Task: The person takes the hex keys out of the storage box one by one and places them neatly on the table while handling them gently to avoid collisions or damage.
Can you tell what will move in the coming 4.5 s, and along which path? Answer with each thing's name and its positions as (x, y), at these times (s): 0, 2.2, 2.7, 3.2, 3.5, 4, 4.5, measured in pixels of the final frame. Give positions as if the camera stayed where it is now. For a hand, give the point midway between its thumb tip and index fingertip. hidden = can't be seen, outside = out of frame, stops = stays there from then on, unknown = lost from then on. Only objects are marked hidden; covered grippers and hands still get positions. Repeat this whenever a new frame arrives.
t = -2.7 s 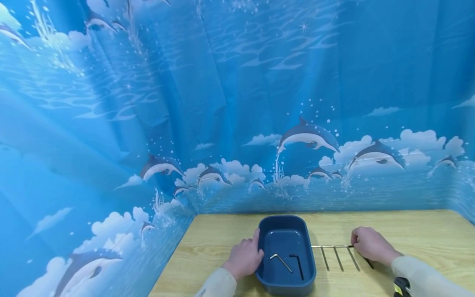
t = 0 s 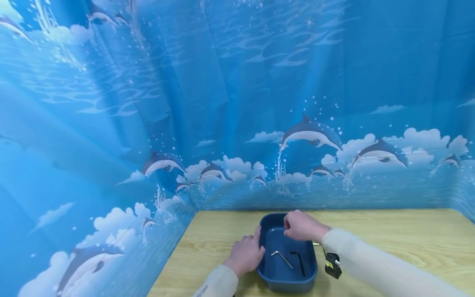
silver hex key: (283, 257) hidden (289, 256) (290, 246) (294, 239) (316, 237) (343, 243)

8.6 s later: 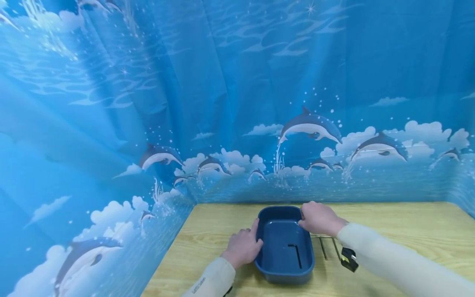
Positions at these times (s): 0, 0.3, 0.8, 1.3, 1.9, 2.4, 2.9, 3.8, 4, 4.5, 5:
black hex key: (298, 252) (298, 252) (298, 252) (298, 252) (299, 256) (300, 255) (300, 253) (302, 242) (304, 239) (326, 234) (364, 241)
right hand: (304, 224) (292, 226) (286, 233) (290, 240) (290, 243) (289, 243) (289, 241) (295, 229) (300, 226) (324, 226) (360, 232)

